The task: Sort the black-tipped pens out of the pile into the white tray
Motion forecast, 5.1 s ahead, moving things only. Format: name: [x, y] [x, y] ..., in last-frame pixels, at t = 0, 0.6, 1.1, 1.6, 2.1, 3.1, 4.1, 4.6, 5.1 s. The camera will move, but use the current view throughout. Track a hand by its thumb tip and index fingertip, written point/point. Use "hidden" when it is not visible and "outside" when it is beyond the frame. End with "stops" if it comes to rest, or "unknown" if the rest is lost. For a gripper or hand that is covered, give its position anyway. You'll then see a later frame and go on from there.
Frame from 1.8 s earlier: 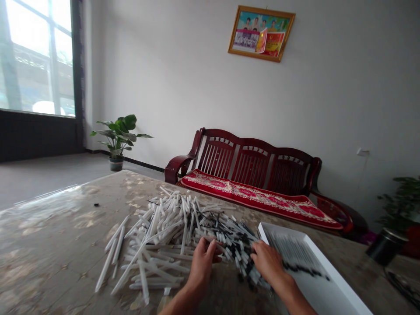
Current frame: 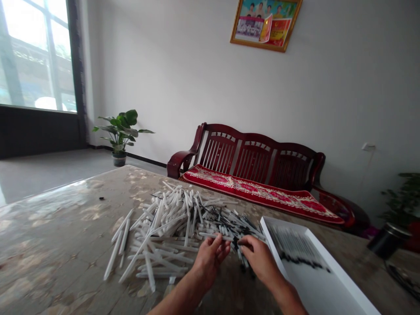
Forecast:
translucent white pen: [215, 236] [216, 238] [215, 238] [217, 238] [217, 238] [224, 241] [225, 241] [225, 248] [237, 278]
left hand: [222, 235]/[219, 238] [223, 236]/[219, 239] [223, 236]/[219, 238] [223, 238]/[220, 238] [223, 238]/[220, 237] [230, 239]/[224, 241] [232, 241]/[226, 243] [240, 252]/[238, 252] [244, 257]/[245, 274]
right hand: [240, 245]/[236, 243] [249, 265]/[238, 262] [236, 239]/[237, 238] [238, 239]/[238, 238] [238, 239]/[237, 238] [242, 239]/[236, 248] [240, 239]/[238, 257] [244, 237]/[247, 257] [249, 238]/[246, 255]

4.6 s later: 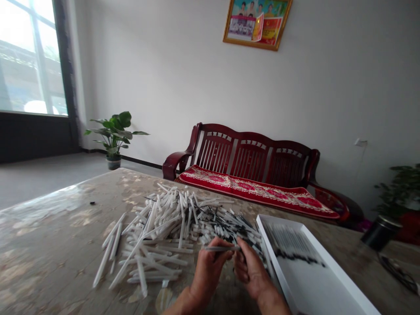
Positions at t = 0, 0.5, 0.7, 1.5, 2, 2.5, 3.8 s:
translucent white pen: [219, 249] [231, 278] [213, 240] [214, 237] [219, 238] [224, 239] hidden
left hand: [234, 252]/[232, 252] [237, 256]/[239, 274] [222, 234]/[222, 239] [219, 233]/[215, 236] [219, 234]/[215, 235] [223, 237]/[220, 236] [224, 242]/[221, 240]
right hand: [238, 236]/[241, 256] [243, 237]/[241, 254] [236, 249]/[237, 254] [241, 239]/[239, 232] [235, 241]/[237, 238] [236, 242]/[239, 240] unknown

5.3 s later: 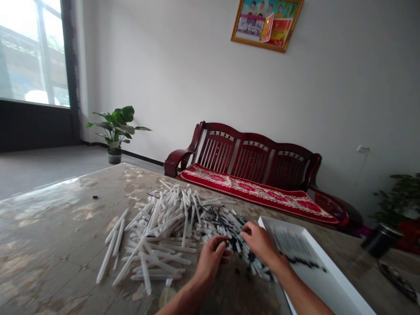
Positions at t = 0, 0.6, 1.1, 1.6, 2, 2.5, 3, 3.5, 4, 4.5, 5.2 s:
translucent white pen: [220, 244] [220, 246] [214, 240] [212, 236] [211, 235] [213, 239] [215, 241] [227, 252] [216, 240] [219, 242] [225, 245]
thin black pen refill: hidden hidden hidden [247, 228] [236, 257] [236, 255] [238, 257] hidden hidden hidden hidden
left hand: [228, 242]/[228, 241] [225, 238]/[223, 240] [225, 236]/[221, 238] [218, 232]/[214, 236] [212, 231]/[211, 234] [216, 235]/[215, 239] [221, 234]/[217, 240] [241, 256]/[236, 258] [221, 240]/[219, 240] [223, 242]/[220, 241] [229, 244]/[225, 245]
right hand: [243, 233]/[242, 233] [251, 224]/[248, 221] [251, 232]/[251, 226] [248, 230]/[244, 230] [238, 259]/[233, 259] [242, 258]/[235, 257] [243, 259]/[236, 259] [244, 260]/[238, 253] [242, 265]/[239, 263] [245, 252]/[242, 250] [243, 250]/[241, 248]

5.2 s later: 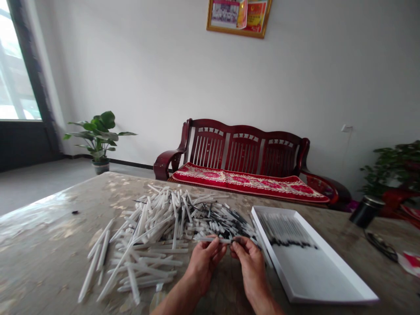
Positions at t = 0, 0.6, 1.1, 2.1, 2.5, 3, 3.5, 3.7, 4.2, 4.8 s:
translucent white pen: [216, 240] [215, 239] [216, 239] [215, 243] [220, 267] [206, 234] [209, 235] [213, 237] [217, 237] [222, 236]
left hand: [220, 238]/[216, 239] [221, 238]/[215, 239] [222, 239]/[216, 239] [229, 245]/[224, 245] [230, 246]/[236, 270] [211, 228]/[211, 231] [211, 230]/[210, 232] [213, 231]/[212, 233] [216, 234]/[215, 235] [216, 234]/[213, 232]
right hand: [233, 242]/[233, 240] [231, 240]/[230, 244] [233, 239]/[230, 250] [235, 237]/[238, 259] [238, 238]/[242, 259] [235, 245]/[233, 242] stops

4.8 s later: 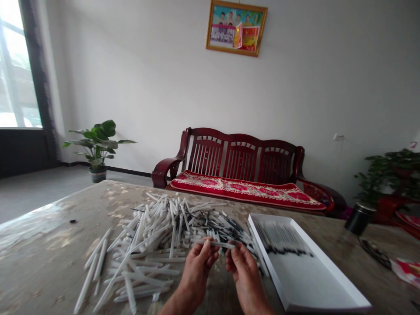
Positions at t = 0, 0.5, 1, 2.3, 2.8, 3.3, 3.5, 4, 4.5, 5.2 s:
translucent white pen: [219, 244] [228, 241] hidden hidden hidden hidden hidden hidden hidden hidden
translucent white pen: hidden hidden hidden hidden hidden hidden hidden [197, 243] [195, 236] [187, 231]
bunch of white pen barrels: [143, 278] [143, 278] [143, 278] [133, 279] [159, 262] [154, 261] stops
left hand: [213, 242]/[211, 240] [223, 250]/[221, 242] [232, 269]/[230, 267] unknown
right hand: [234, 248]/[230, 246] [239, 231]/[236, 232] unknown

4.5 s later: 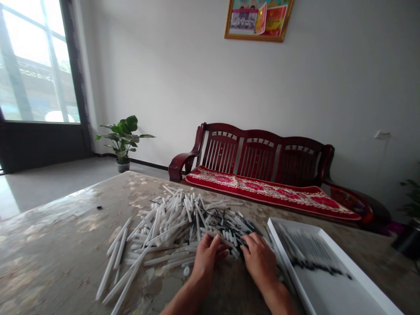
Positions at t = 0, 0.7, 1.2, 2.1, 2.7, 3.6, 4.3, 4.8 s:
translucent white pen: [211, 236] [203, 229] [201, 229] [208, 225] [213, 229] [217, 233] [223, 239] [223, 236]
left hand: [222, 233]/[219, 239] [206, 224]/[205, 230] [204, 225]/[203, 229] [211, 225]/[209, 225] [221, 228]/[217, 231] [223, 230]/[218, 232] [227, 235]/[222, 235] [228, 236]/[223, 236]
right hand: [247, 245]/[242, 241] [257, 240]/[255, 240] [256, 242]/[253, 242] [247, 242]/[243, 241] [245, 248]/[236, 244] [239, 243]/[241, 235] [242, 247]/[235, 240] [242, 242]/[237, 234]

